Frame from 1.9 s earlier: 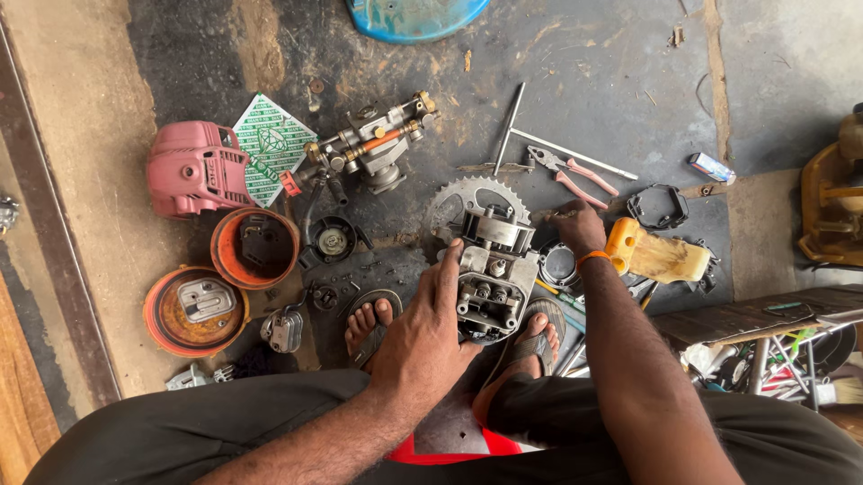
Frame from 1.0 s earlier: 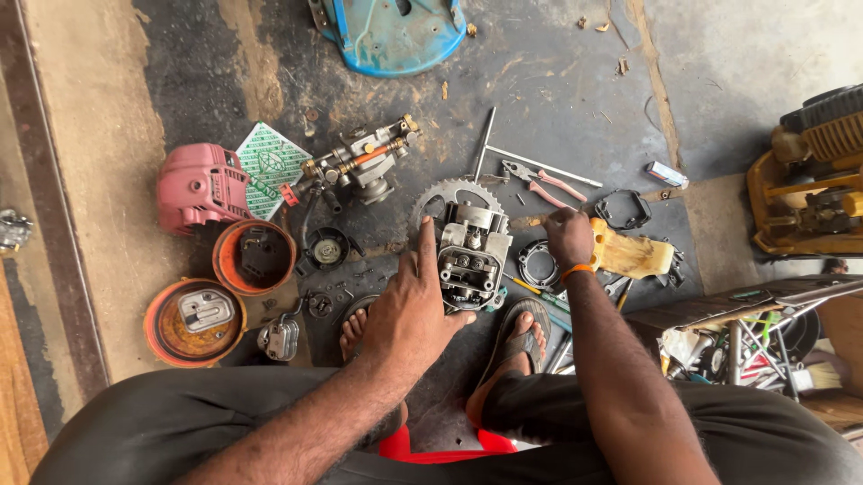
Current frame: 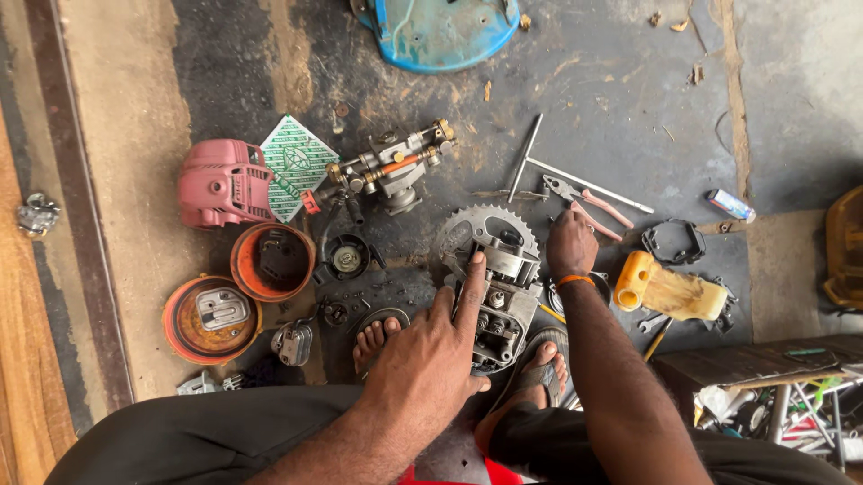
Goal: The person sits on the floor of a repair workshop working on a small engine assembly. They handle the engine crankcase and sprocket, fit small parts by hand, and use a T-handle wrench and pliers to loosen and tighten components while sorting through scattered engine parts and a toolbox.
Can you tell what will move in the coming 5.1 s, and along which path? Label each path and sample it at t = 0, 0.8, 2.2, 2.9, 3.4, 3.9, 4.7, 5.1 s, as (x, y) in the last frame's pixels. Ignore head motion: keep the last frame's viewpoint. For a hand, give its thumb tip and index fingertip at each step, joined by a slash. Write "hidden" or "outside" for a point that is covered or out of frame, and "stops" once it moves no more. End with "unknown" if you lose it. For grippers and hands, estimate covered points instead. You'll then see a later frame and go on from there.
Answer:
small steel pin: hidden hidden hidden hidden (555, 484) (534, 424) (504, 337) (501, 377)
left hand: (489, 391)/(469, 262) (440, 366)/(439, 227) (576, 309)/(536, 177) outside outside outside (515, 382)/(530, 359) (505, 412)/(518, 386)
right hand: (558, 221)/(563, 214) (551, 219)/(553, 215) (602, 162)/(589, 157) (827, 415)/(787, 378) (677, 431)/(633, 398) outside (545, 423)/(549, 425) (555, 453)/(535, 454)

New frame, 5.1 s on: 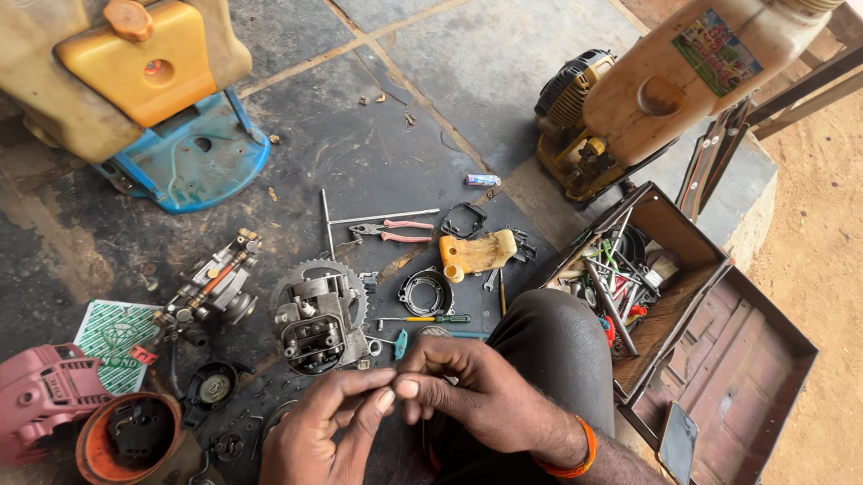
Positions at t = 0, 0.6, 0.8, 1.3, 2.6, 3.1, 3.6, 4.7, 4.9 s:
small metal engine crankcase: (317, 327) (317, 327) (317, 327) (317, 327) (345, 289) (348, 288) (345, 293) stops
small steel pin: (394, 387) (412, 382) (407, 406) (598, 432) (355, 281) (358, 293) (358, 292) (350, 292) (347, 292)
left hand: (383, 395)/(386, 371) (389, 394)/(390, 384) (380, 397)/(384, 388) (340, 397)/(308, 294) (361, 303)/(311, 234) (363, 302)/(307, 230) (354, 275)/(315, 239) (350, 273)/(316, 233) (350, 273)/(318, 233)
right hand: (406, 383)/(404, 400) (418, 396)/(422, 383) (429, 408)/(433, 411) (578, 472)/(551, 457) (366, 286)/(367, 276) (372, 303)/(377, 296) (366, 304)/(370, 293) (360, 306)/(364, 294) (358, 306)/(363, 295)

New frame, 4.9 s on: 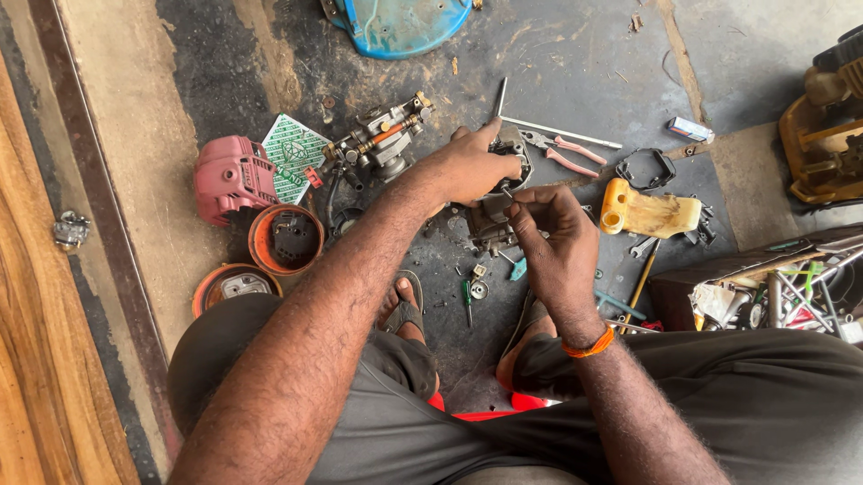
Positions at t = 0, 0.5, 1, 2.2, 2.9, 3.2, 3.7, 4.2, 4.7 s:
left hand: (515, 175)/(493, 121) (521, 171)/(495, 121) (519, 177)/(503, 124) (519, 177)/(513, 128) (504, 181)/(507, 135) (513, 177)/(504, 130) (515, 170)/(492, 115) (517, 169)/(495, 115) (517, 164)/(515, 143)
right hand: (512, 211)/(520, 202) (505, 212)/(514, 203) (506, 212)/(518, 213) (496, 203)/(515, 207) (498, 210)/(508, 204) (499, 211)/(501, 208) (500, 211)/(503, 214) (507, 198)/(517, 210) (501, 201)/(507, 215)

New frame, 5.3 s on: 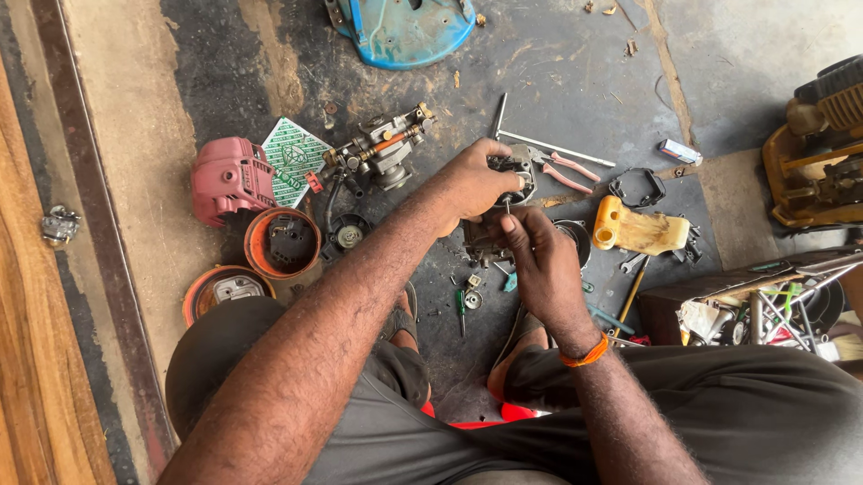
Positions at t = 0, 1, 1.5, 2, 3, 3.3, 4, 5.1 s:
small steel pin: (507, 206) (502, 205) (509, 200) (505, 202) (501, 202) (501, 201) (517, 191) (496, 204)
left hand: (521, 186)/(506, 154) (497, 199)/(488, 175) (504, 180)/(495, 170) (489, 194)/(486, 173) (490, 193)/(506, 174) (492, 200)/(506, 178) (504, 193)/(493, 163) (466, 197)/(501, 182)
right hand: (504, 221)/(501, 225) (495, 222)/(501, 225) (502, 213)/(504, 219) (499, 214)/(505, 219) (491, 215)/(506, 220) (491, 216)/(507, 219) (512, 203)/(523, 209) (493, 216)/(504, 210)

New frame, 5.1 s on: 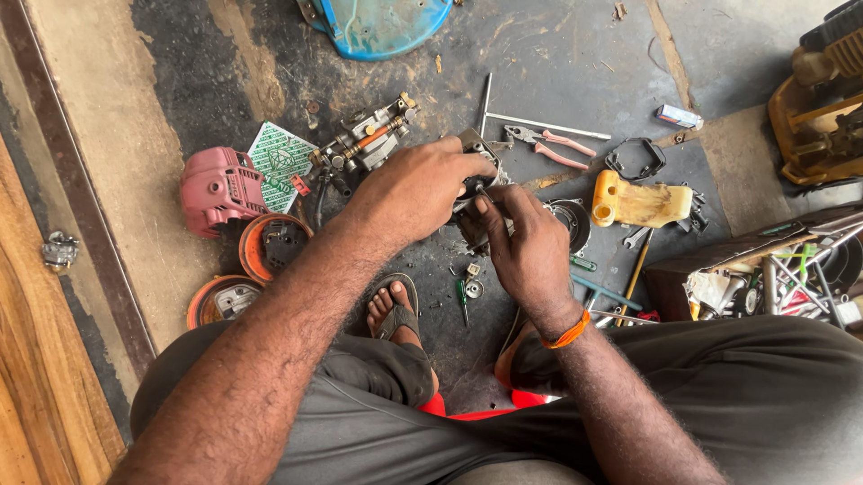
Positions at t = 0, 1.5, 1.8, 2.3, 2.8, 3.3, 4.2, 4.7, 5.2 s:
small metal engine crankcase: (479, 191) (483, 194) (487, 196) (496, 202) (536, 217) (495, 174) (506, 203) (499, 200) (494, 198)
left hand: (452, 188)/(487, 168) (468, 189)/(495, 171) (476, 187)/(497, 170) (489, 185)/(504, 171) (521, 178)/(517, 174) (545, 194)/(536, 189) (479, 203)/(494, 185) (465, 204)/(489, 186) (443, 195)/(486, 178)
right hand: (481, 205)/(492, 197) (488, 197)/(499, 196) (491, 204)/(503, 202) (497, 215)/(508, 210) (431, 293)/(433, 287) (407, 275)/(407, 269) (388, 291)/(387, 288) (384, 281)/(379, 275) (377, 272)/(369, 260)

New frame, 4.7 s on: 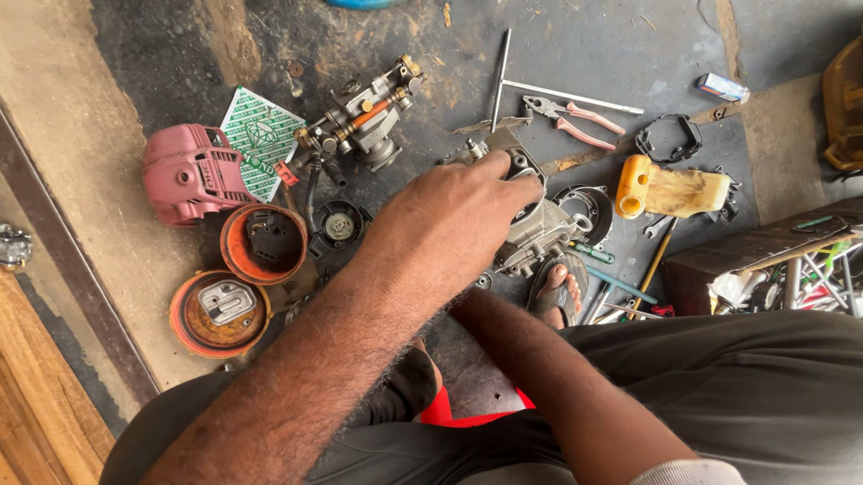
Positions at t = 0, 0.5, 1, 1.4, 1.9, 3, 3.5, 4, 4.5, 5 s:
small metal engine crankcase: (526, 213) (521, 214) (519, 214) (517, 212) (509, 202) (494, 198) (494, 203) (506, 211) (509, 206) (512, 202)
left hand: (485, 216)/(514, 195) (461, 209)/(511, 188) (450, 208)/(506, 185) (453, 204)/(512, 181) (445, 176)/(501, 164) (469, 171)/(510, 163) (489, 179)/(527, 164) (503, 183)/(529, 166) (489, 180)/(532, 166) (498, 183)/(532, 163)
right hand: (383, 266)/(376, 258) (375, 257)/(365, 243) (368, 264)/(359, 253) (379, 260)/(370, 235) (372, 298)/(379, 289) (518, 207)/(527, 205) (515, 207)/(531, 207) (536, 209)/(527, 188) (531, 210)/(528, 200) (534, 202)/(543, 208)

